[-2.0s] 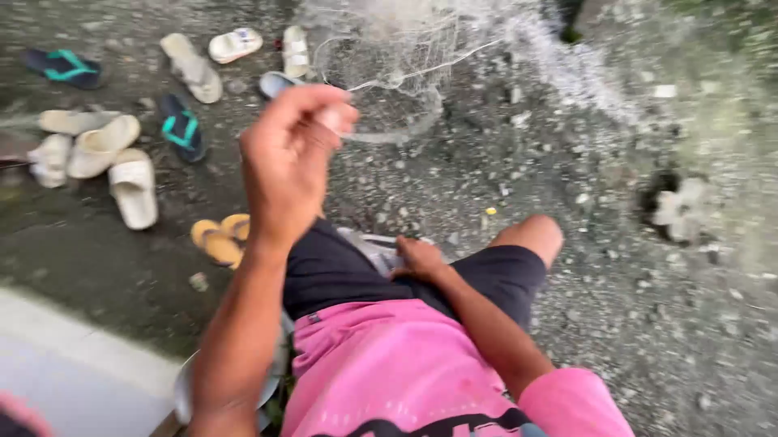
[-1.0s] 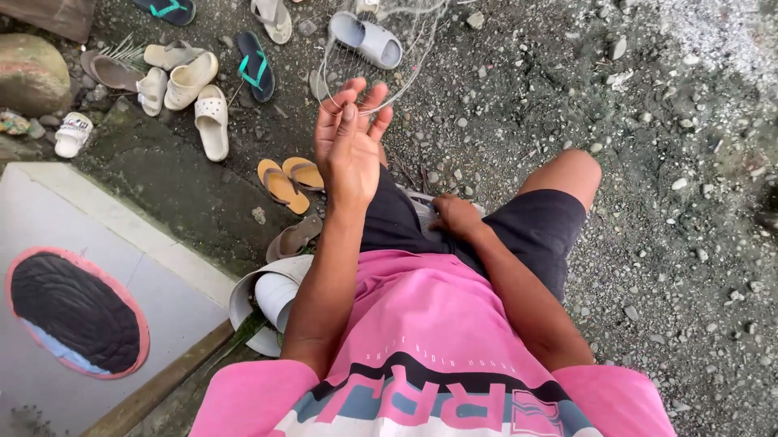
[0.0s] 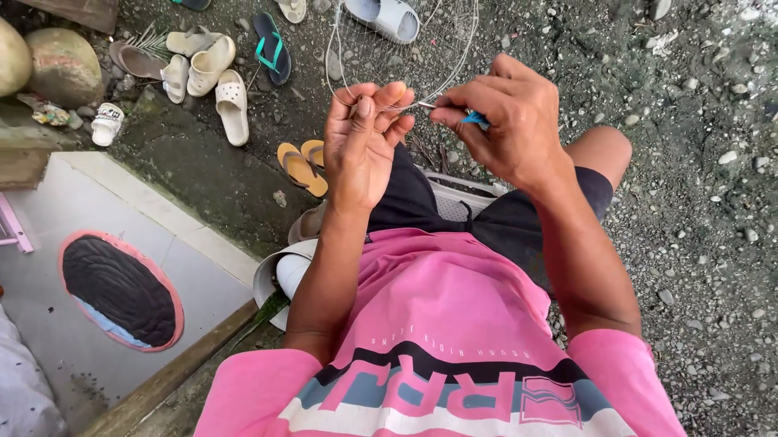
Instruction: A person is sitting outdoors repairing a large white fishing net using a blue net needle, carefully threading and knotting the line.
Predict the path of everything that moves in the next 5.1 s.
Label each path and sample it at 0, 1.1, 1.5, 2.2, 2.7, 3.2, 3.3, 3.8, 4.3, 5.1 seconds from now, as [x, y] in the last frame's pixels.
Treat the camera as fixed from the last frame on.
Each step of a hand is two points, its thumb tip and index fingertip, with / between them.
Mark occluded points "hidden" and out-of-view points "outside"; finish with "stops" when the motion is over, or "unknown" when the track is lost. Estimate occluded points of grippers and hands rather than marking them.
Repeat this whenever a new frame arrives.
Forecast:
white fishing net with edge line: [432, 85] [422, 98] [406, 82] [415, 67] [455, 106] [451, 102] [459, 94] outside [518, 7] [471, 125]
blue-handled scissors: [440, 109] [465, 119] [456, 143] [478, 106] [514, 156] [505, 160] [501, 162] [480, 144] [501, 159] [494, 169]
blue net needle: [473, 119] [492, 102] [482, 118] [531, 60] [566, 136] [553, 139] [549, 141] [532, 106] [553, 136] [540, 148]
left hand: [367, 106]/[370, 93] [365, 103]/[369, 90] [351, 102]/[347, 89] [301, 81]/[300, 73] [338, 92]/[338, 86] [324, 80]/[323, 74] [324, 71]/[324, 64] [429, 40]/[444, 25] [423, 60]/[439, 86] [442, 116]/[413, 121]
right hand: [430, 109]/[443, 104] [457, 87]/[451, 93] [454, 111]/[447, 121] [504, 43]/[494, 42] [543, 108]/[536, 115] [525, 117]/[517, 120] [520, 116]/[515, 117] [500, 84]/[489, 87] [523, 109]/[516, 114] [507, 129]/[500, 130]

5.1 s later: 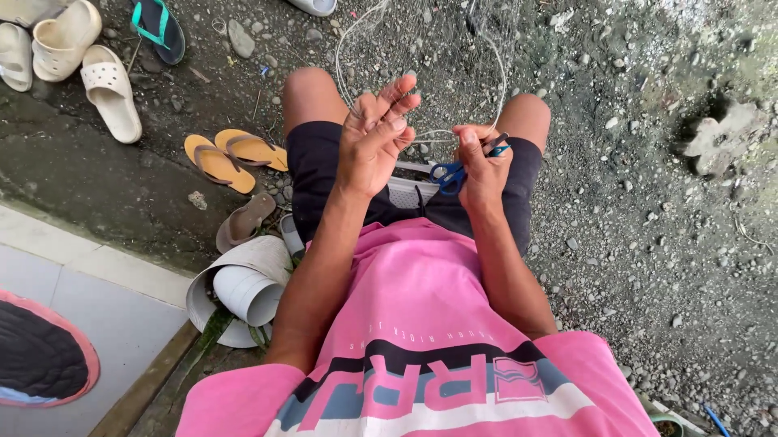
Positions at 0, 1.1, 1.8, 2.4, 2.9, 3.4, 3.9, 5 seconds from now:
white fishing net with edge line: [432, 131] [447, 114] [433, 98] [407, 121] [379, 100] [374, 112] [399, 119] [398, 117]
blue-handled scissors: [455, 172] [462, 222] [458, 125] [442, 119] [447, 137] [443, 133] [445, 139] [433, 130]
blue net needle: [497, 151] [467, 188] [504, 142] [487, 140] [476, 105] [461, 106] [477, 104] [464, 112]
left hand: [403, 124]/[373, 131] [411, 126]/[383, 144] [419, 127]/[383, 148] [391, 131]/[368, 154] [391, 126]/[357, 144] [391, 126]/[363, 149] [376, 122]/[349, 143] [384, 132]/[355, 148]
right hand: [466, 132]/[457, 132] [444, 188]/[438, 191] [446, 139]/[452, 127] [431, 131]/[436, 121] [417, 114]/[417, 101] [410, 102]/[409, 107] [425, 110]/[420, 104] [417, 99]/[414, 106]

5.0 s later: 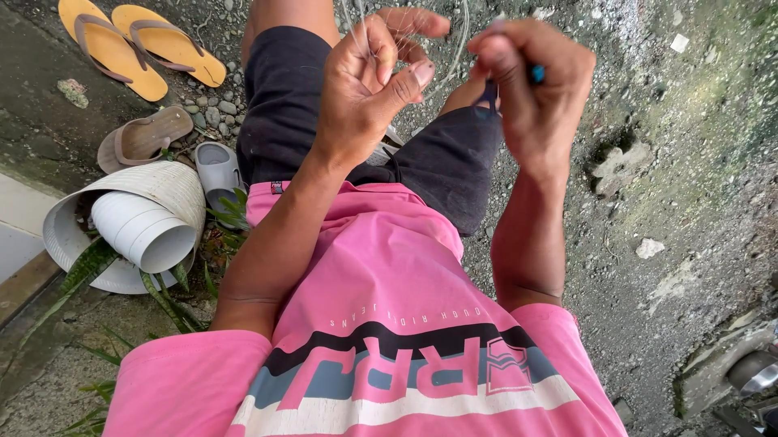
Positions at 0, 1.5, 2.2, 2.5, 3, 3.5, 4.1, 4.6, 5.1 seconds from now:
white fishing net with edge line: [452, 55] [520, 30] [515, 37] [512, 40] [487, 66] [485, 62] [462, 39] [462, 53] [462, 44]
blue-handled scissors: [489, 85] [493, 114] [489, 121] [489, 123] [509, 88] [538, 89] [509, 80] [509, 72] [507, 80]
blue net needle: [536, 74] [528, 108] [524, 112] [524, 112] [575, 77] [584, 37] [561, 42] [549, 20] [559, 57]
left hand: [426, 69]/[383, 78] outside [465, 35]/[449, 21] [462, 37]/[449, 24] [481, 28]/[466, 20] [494, 23]/[475, 18] [450, 1]/outside [463, 24]/[450, 1] outside
right hand: [490, 38]/[473, 47] [499, 79]/[490, 93] [497, 85]/[485, 102] [499, 86]/[486, 103] [494, 57]/[514, 61] [520, 13]/[522, 36] [478, 35]/[497, 46] [483, 3]/[489, 36] [495, 35]/[493, 40]

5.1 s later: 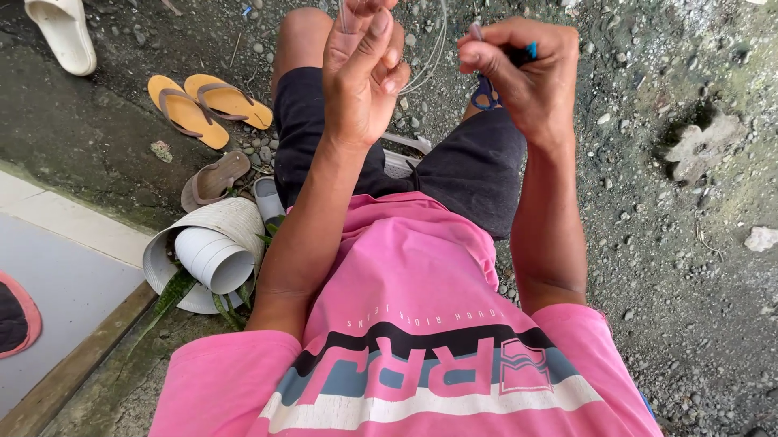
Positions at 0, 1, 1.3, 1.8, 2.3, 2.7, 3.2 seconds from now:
white fishing net with edge line: [432, 58] [370, 25] [369, 30] [418, 71] [425, 54] [369, 9] outside
blue-handled scissors: [483, 83] [467, 86] [473, 89] [461, 80] [473, 82] [392, 157] hidden
blue net needle: [530, 51] [499, 26] [497, 34] [504, 26] [515, 27] hidden hidden
left hand: [385, 23]/[387, 8] [392, 33]/[392, 29] [395, 39]/[395, 34] [387, 29]/[387, 22] [375, 21]/[377, 17] outside outside
right hand: [460, 44]/[463, 48] [428, 31]/[439, 54] [439, 24]/[412, 34] [425, 42]/[445, 47] [475, 1]/[458, 18] [385, 161]/[388, 152] [524, 102]/[513, 79]

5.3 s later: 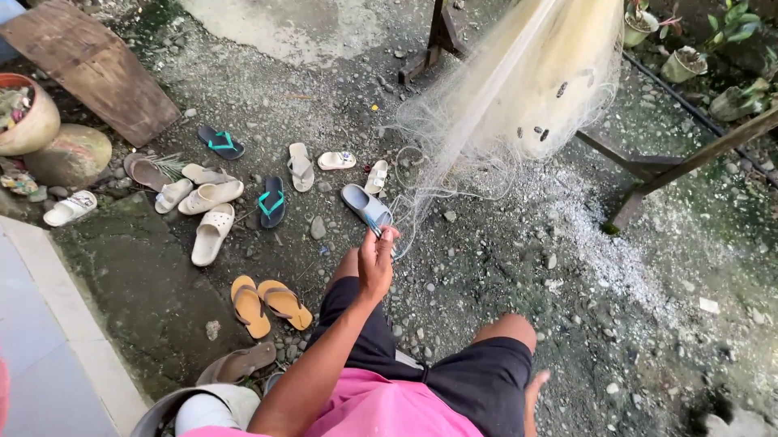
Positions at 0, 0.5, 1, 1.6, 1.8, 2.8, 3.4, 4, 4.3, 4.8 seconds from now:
white fishing net with edge line: [529, 85] [504, 95] [509, 87] [491, 102] [507, 100] [482, 188] [439, 199] [458, 221] [461, 236] [462, 240]
blue net needle: [381, 237] [428, 232] [487, 242] [485, 253] [486, 260] [460, 275] [485, 246] [473, 282] [515, 280] [500, 287]
left hand: [385, 228]/[392, 233] [433, 242]/[435, 240] [426, 293]/[430, 268] [361, 245]/[318, 233] [321, 264]/[295, 262] [429, 218]/[437, 217] [366, 227]/[368, 216] [418, 232]/[442, 231] [407, 228]/[419, 223] [427, 229]/[433, 222]
right hand: [517, 398]/[522, 383] [441, 276]/[477, 236] [478, 228]/[467, 231] [474, 237]/[462, 238] [473, 245]/[461, 246] [462, 260]/[463, 240] [460, 235]/[452, 227] [454, 264]/[448, 256] [487, 264]/[490, 261] [474, 272]/[478, 274]

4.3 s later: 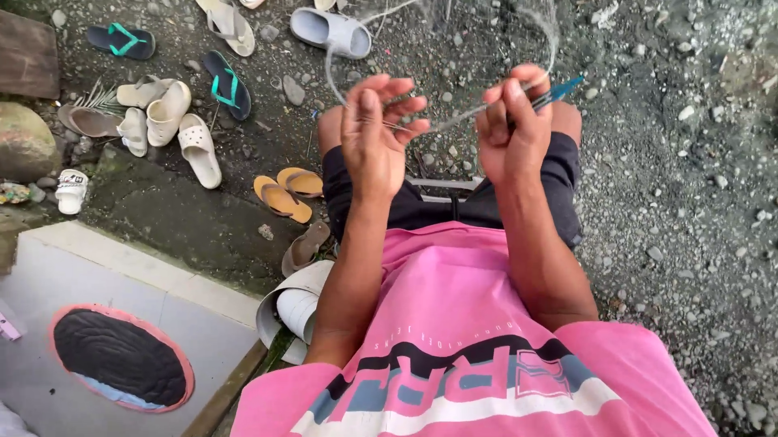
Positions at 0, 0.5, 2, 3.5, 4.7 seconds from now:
white fishing net with edge line: [456, 67] [459, 76] [447, 102] [409, 49] [401, 58]
blue net needle: [554, 93] [534, 120] [518, 127] [422, 99] [556, 26]
left hand: [374, 98]/[387, 80] [402, 87]/[405, 73] [402, 120]/[384, 124] [408, 93]/[351, 91] [378, 114]/[378, 119]
right hand: [507, 88]/[511, 80] [491, 114]/[497, 112] [476, 125]/[480, 123] [533, 103]/[540, 84] [554, 30]/[548, 6]

